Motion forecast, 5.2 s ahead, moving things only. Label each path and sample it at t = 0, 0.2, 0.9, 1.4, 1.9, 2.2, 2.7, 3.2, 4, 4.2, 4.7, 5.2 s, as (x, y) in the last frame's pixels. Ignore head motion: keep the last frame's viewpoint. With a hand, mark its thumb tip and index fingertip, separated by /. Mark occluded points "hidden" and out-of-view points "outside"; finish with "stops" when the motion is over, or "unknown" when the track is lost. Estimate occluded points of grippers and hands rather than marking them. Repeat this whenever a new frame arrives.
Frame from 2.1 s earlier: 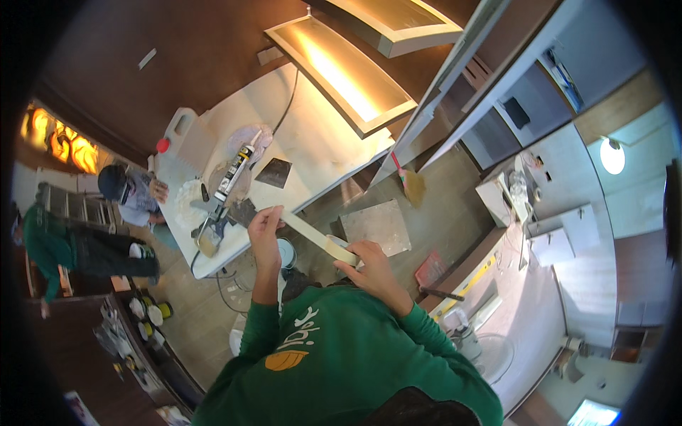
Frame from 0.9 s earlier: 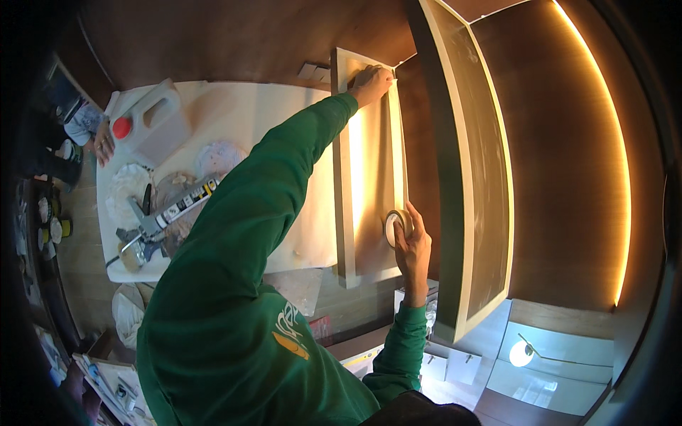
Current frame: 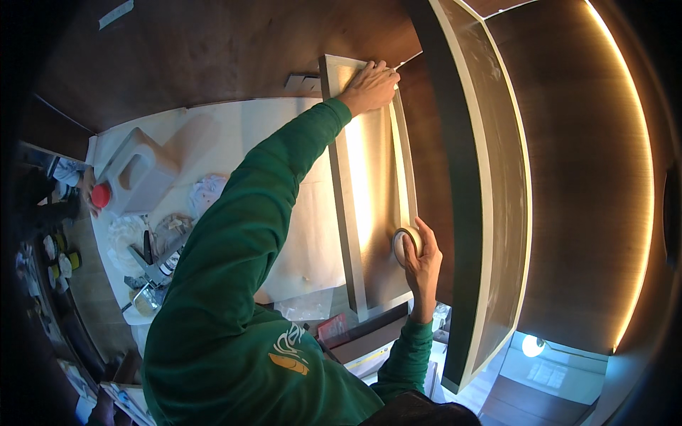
roll of cream masking tape: (406, 246) (408, 248) (418, 227) (423, 230) stops
left hand: (390, 87)/(390, 80) (394, 82)/(392, 79) (397, 73)/(389, 75) (397, 75)/(392, 76) (389, 68)/(389, 70) (392, 70)/(388, 73) stops
right hand: (407, 236)/(418, 219) (411, 238)/(423, 221) (418, 221)/(428, 205) unknown

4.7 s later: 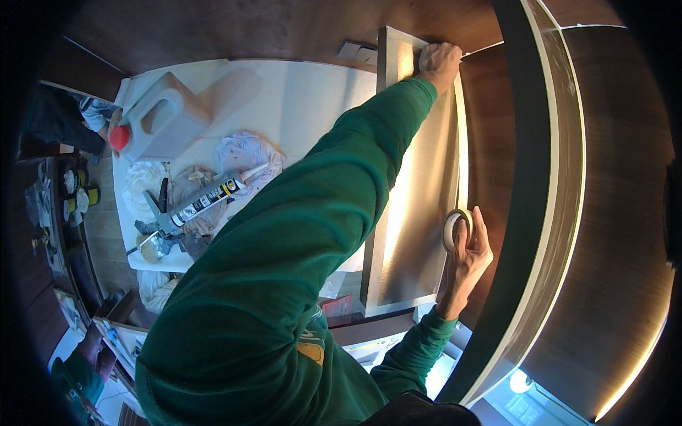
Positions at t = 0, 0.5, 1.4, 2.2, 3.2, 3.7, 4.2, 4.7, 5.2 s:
roll of cream masking tape: (458, 230) (458, 230) (458, 230) (457, 230) (455, 231) (449, 238) (449, 239) (452, 241) (450, 246)
left hand: (454, 60)/(450, 61) (457, 58)/(452, 60) (454, 60)/(450, 63) (454, 79)/(452, 63) (455, 81)/(449, 62) (450, 81)/(449, 65) (451, 73)/(453, 64) (452, 81)/(456, 73) (446, 84)/(454, 68)
right hand: (465, 223)/(478, 209) (467, 223)/(478, 209) (466, 223)/(477, 210) (463, 223)/(474, 209) (461, 224)/(475, 211) (455, 225)/(470, 208) (452, 215)/(463, 193) (453, 210)/(454, 209) (454, 213)/(456, 203)

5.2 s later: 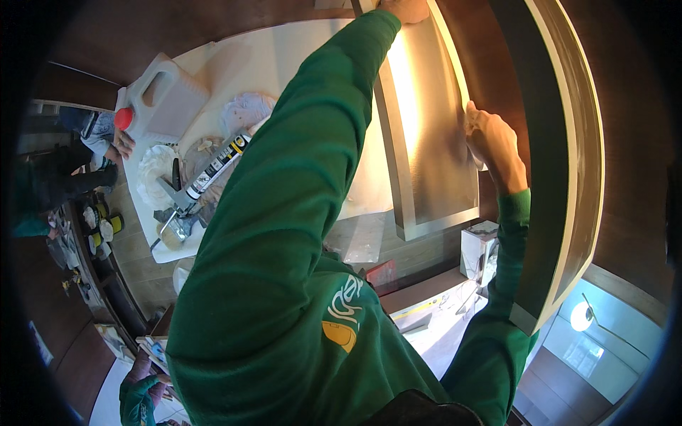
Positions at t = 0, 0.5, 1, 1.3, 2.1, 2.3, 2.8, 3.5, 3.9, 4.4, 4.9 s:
left hand: (424, 10)/outside (425, 11)/outside (430, 6)/outside (429, 4)/outside (432, 8)/outside (435, 16)/outside (442, 35)/(436, 4) (439, 40)/(432, 4) (445, 68)/(444, 50) (442, 88)/(444, 75) (427, 65)/(431, 51)
right hand: (469, 117)/(468, 109) (481, 126)/(479, 95) (480, 126)/(476, 104) (475, 128)/(469, 107) (473, 128)/(468, 117) (473, 127)/(467, 117) (472, 132)/(468, 113) (469, 125)/(463, 112) (470, 126)/(464, 109) (478, 147)/(488, 115) (482, 218)/(493, 199)

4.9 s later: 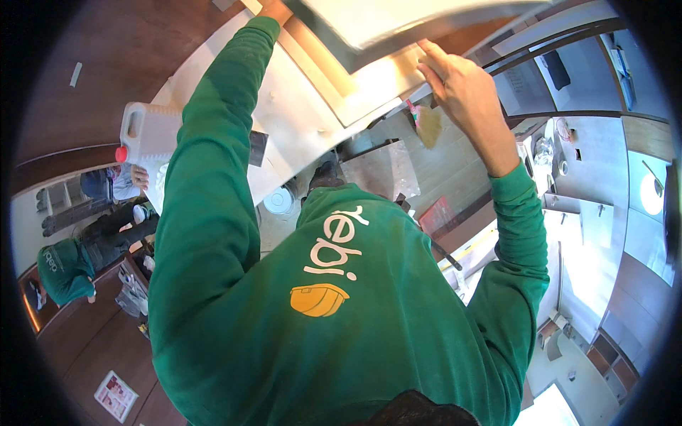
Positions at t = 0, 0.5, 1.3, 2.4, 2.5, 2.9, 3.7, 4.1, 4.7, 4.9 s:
left hand: outside outside outside outside outside outside outside outside outside (345, 5)/outside
right hand: (426, 67)/(420, 40) (421, 88)/(419, 69) (444, 74)/(446, 79) (423, 95)/(420, 70) (422, 94)/(421, 69) (424, 94)/(422, 70) (424, 96)/(420, 72) (424, 100)/(420, 74) stops

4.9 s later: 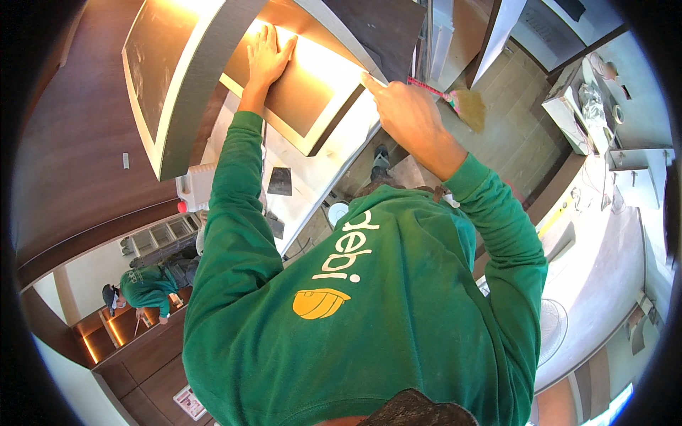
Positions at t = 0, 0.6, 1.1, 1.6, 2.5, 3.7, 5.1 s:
roll of cream masking tape: hidden hidden hidden hidden (375, 90) (343, 83) (467, 188)
left hand: (297, 40)/(269, 24) (319, 51)/(285, 29) (342, 63)/(302, 37) (359, 75)/(329, 51) (356, 82)/(344, 73) (364, 79)/(345, 73) (374, 103)/(347, 66)
right hand: (386, 102)/(371, 77) (388, 102)/(371, 76) (382, 100)/(372, 78) (388, 104)/(370, 76) (377, 96)/(379, 78) (368, 81)/(370, 80) (461, 175)/(463, 173)

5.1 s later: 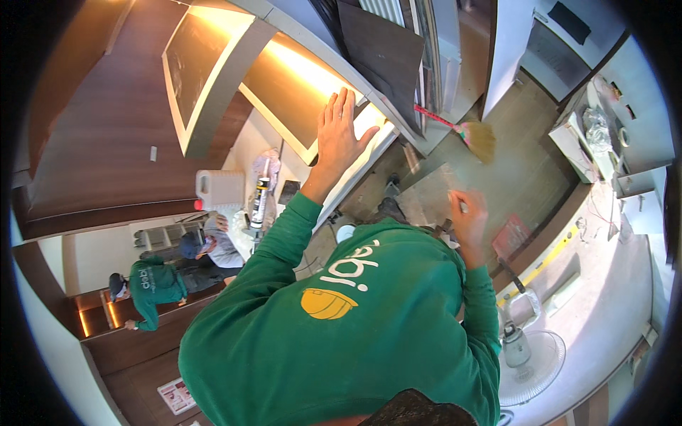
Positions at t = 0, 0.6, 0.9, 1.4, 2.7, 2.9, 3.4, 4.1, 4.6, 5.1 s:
roll of cream masking tape: (458, 209) (487, 257) (408, 252) (372, 264) (358, 270) (315, 274) (302, 259) (270, 248) (267, 236) (265, 223)
left hand: (374, 126)/(350, 91) (407, 181)/(391, 142) (392, 260)/(398, 238) (378, 283)/(377, 279) (344, 287)/(350, 286) (316, 282)/(320, 284) (303, 269)/(308, 272) (272, 248)/(277, 249) (270, 238)/(275, 239) (269, 225)/(273, 226)
right hand: (453, 195)/(455, 194) (495, 239)/(498, 239) (422, 243)/(426, 235) (373, 259)/(374, 248) (370, 258)/(374, 247) (339, 253)/(343, 242) (324, 221)/(328, 210) (307, 112)/(286, 80) (284, 119)/(269, 83) (288, 120)/(277, 84)

